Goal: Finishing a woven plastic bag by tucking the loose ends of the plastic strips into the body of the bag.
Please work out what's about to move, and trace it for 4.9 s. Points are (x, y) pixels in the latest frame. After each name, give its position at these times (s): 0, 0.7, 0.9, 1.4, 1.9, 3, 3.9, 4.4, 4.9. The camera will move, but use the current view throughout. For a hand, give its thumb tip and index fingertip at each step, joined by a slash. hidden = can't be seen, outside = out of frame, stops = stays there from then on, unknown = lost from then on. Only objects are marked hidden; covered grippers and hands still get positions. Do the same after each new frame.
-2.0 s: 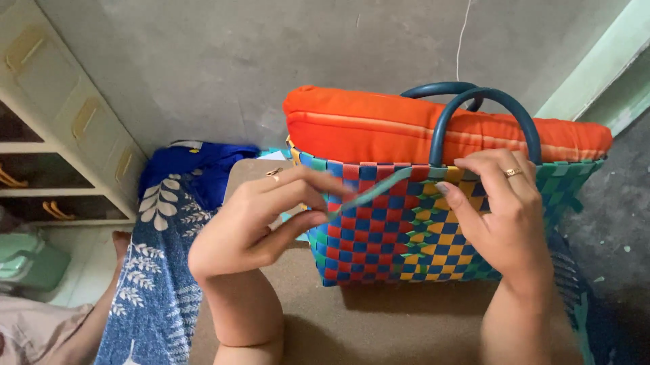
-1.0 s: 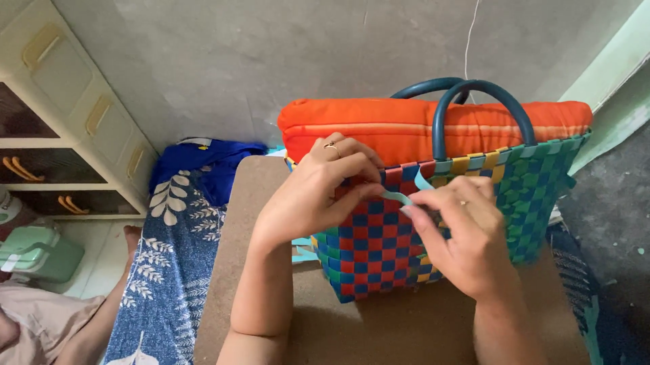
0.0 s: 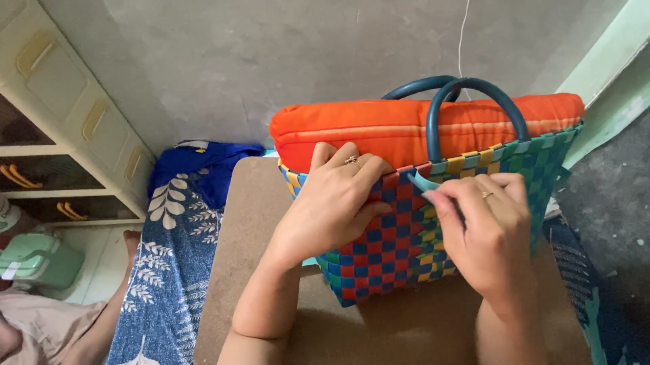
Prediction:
multicolored woven plastic bag with orange cushion inside: (418, 218) (422, 221) (421, 222) (421, 227) (410, 228) (448, 214) (441, 195) (429, 205) (424, 212)
light blue plastic strip: (425, 184) (420, 186) (419, 187) (426, 197) (416, 187) (368, 231) (372, 249) (389, 211) (400, 204)
left hand: (381, 208)/(386, 180) (381, 216)/(389, 182) (383, 216)/(390, 180) (384, 230)/(394, 188) (400, 272)/(399, 180) (373, 187)/(405, 140) (383, 211)/(401, 157) (367, 233)/(387, 166) (370, 234)/(390, 164)
right hand: (434, 191)/(438, 194) (434, 191)/(437, 192) (434, 192)/(436, 197) (409, 196)/(419, 188) (414, 198)/(409, 193) (342, 277)/(333, 272) (382, 242)/(387, 239) (403, 223)/(400, 214) (413, 220)/(410, 216)

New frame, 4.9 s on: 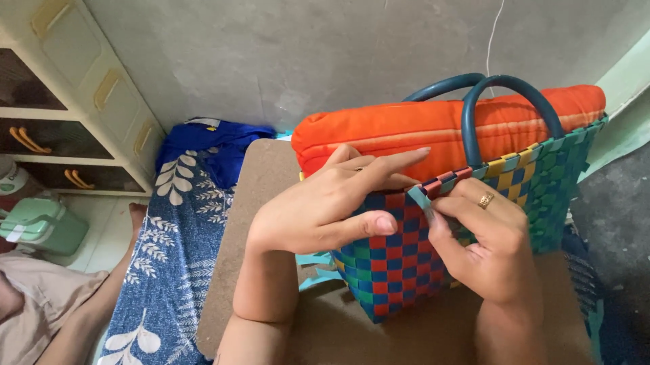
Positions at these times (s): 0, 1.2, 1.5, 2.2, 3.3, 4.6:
multicolored woven plastic bag with orange cushion inside: (452, 208) (442, 220) (453, 211) (466, 207) stops
light blue plastic strip: (420, 199) (430, 191) (403, 206) (420, 185) (435, 183) (386, 176)
left hand: (393, 228)/(416, 155) (391, 229)/(391, 180) (374, 215)/(369, 201) (380, 164)/(376, 163) (395, 180)/(373, 186) (360, 193)/(357, 186)
right hand: (433, 216)/(431, 212) (393, 184)/(418, 182) (399, 210)/(406, 192) (407, 196)/(432, 169) (410, 175)/(433, 175) (413, 182)/(432, 172)

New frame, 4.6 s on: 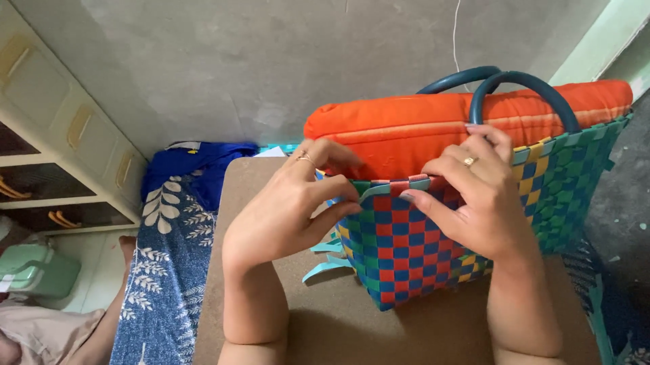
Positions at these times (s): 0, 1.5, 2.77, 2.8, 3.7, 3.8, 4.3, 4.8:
multicolored woven plastic bag with orange cushion inside: (462, 218) (467, 213) (457, 219) (456, 217) (452, 202) (445, 201) (401, 204) (388, 207)
light blue plastic strip: (378, 191) (385, 227) (382, 210) (381, 208) (348, 183) (329, 167) hidden hidden
left hand: (354, 210)/(350, 204) (344, 236)/(345, 220) (395, 235)/(368, 204) (394, 233)/(369, 202) (344, 201)/(343, 183) (324, 187)/(321, 170) (289, 134)/(274, 140) (296, 126)/(275, 145)
right hand: (406, 192)/(424, 180) (391, 239)/(403, 244) (494, 203)/(503, 193) (508, 196)/(517, 187) outside/(637, 103) (637, 109)/(618, 109) (596, 137)/(578, 121) outside

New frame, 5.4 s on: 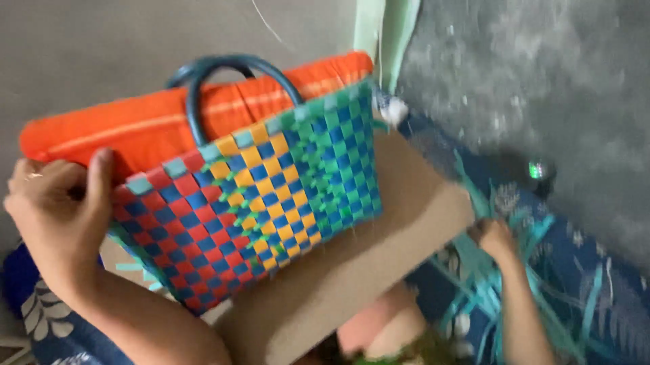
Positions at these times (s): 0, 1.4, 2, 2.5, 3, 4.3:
multicolored woven plastic bag with orange cushion inside: (249, 193) (250, 189) (231, 200) (228, 205) (233, 205) (223, 214)
light blue plastic strip: hidden hidden hidden (371, 88) (357, 84) (367, 91)
left hand: (99, 151)/(93, 190) (151, 135)/(144, 177) (123, 151)/(121, 194) (115, 158)/(115, 205) (119, 157)/(122, 209) (92, 173)/(111, 209)
right hand: (473, 227)/(478, 229) (476, 67)/(468, 78) (398, 44)/(399, 74) (369, 86)/(359, 81) (363, 85)/(353, 82) (360, 90)/(351, 80)

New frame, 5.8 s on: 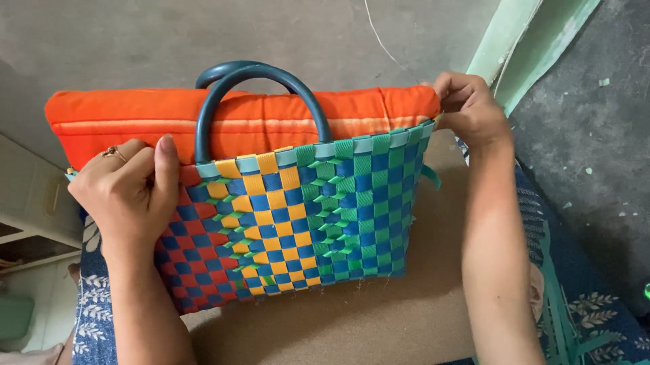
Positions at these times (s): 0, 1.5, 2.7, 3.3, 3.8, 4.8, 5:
light blue plastic strip: hidden hidden hidden hidden (445, 136) (448, 126) (449, 113)
left hand: (159, 133)/(153, 183) (162, 134)/(161, 177) (148, 129)/(157, 168) (145, 124)/(146, 169) (124, 130)/(129, 178) (137, 115)/(139, 151) (140, 124)/(133, 172)
right hand: (433, 127)/(436, 105) (434, 137)/(419, 116) (438, 126)/(425, 110) (443, 132)/(429, 104) (446, 148)/(435, 125) (438, 149)/(443, 123) (441, 144)/(443, 109)

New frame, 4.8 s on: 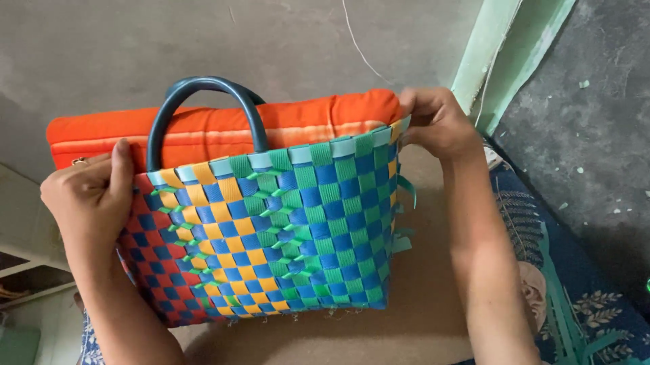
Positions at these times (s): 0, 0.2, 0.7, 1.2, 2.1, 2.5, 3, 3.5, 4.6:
multicolored woven plastic bag with orange cushion inside: (239, 223) (241, 219) (252, 212) (259, 222) (256, 217) (258, 219) (250, 216) (218, 213) (203, 218)
light blue plastic strip: (405, 126) (406, 113) (416, 136) (424, 157) (410, 154) (399, 171) (386, 167) (344, 181) (369, 192)
left hand: (117, 139)/(121, 172) (120, 146)/(115, 191) (158, 144)/(154, 178) (150, 150)/(150, 184) (156, 144)/(155, 183) (155, 146)/(155, 189) (126, 150)/(137, 194) (87, 133)/(89, 151) (342, 157)/(306, 162)
right hand: (400, 148)/(400, 123) (403, 143)/(400, 111) (406, 122)/(388, 99) (423, 145)/(420, 116) (422, 156)/(407, 153) (407, 174)/(394, 171) (384, 173)/(382, 166) (346, 184)/(334, 184) (376, 186)/(372, 182)

